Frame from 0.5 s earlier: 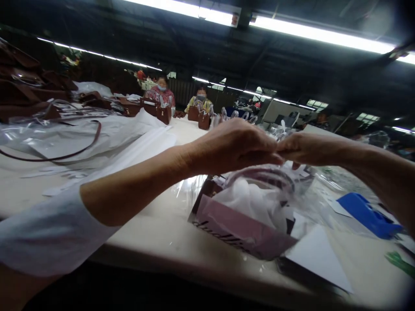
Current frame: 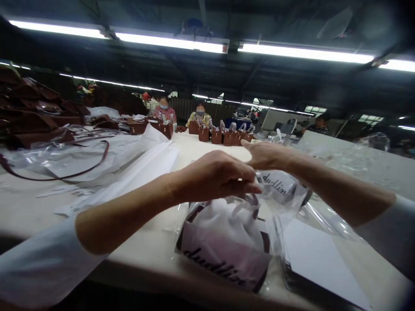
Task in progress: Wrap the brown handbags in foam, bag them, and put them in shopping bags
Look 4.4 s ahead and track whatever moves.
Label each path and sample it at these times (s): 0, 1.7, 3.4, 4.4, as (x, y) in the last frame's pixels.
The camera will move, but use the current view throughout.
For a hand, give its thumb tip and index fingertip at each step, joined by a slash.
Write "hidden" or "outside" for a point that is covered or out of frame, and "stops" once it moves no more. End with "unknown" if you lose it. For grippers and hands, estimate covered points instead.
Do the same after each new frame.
brown handbag in clear dudlin bag with white card: (227, 242) (238, 231) (228, 223) (234, 219)
left hand: (257, 195)/(243, 196) (253, 259)/(243, 266) (239, 183)/(237, 185) (247, 177)/(238, 177)
right hand: (237, 171)/(241, 144) (254, 156)/(252, 157) unknown

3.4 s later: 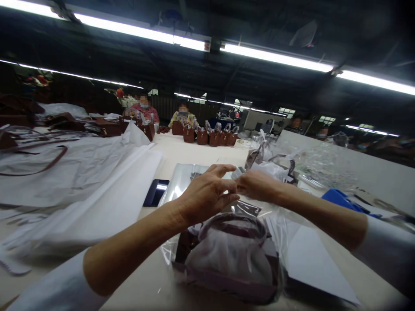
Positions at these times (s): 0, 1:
brown handbag in clear dudlin bag with white card: (230, 252) (234, 241)
left hand: (239, 197)/(235, 198) (245, 188)/(235, 188)

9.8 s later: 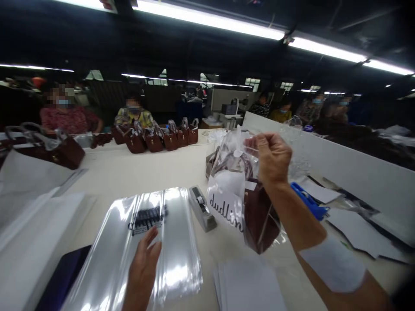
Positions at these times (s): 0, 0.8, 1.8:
brown handbag in clear dudlin bag: (245, 197) (112, 292) outside
left hand: (158, 241)/(154, 229) (84, 264)/(103, 245) (104, 241)/(109, 249)
right hand: (259, 137)/(255, 141) (180, 263)/(179, 262) (184, 300)/(189, 297)

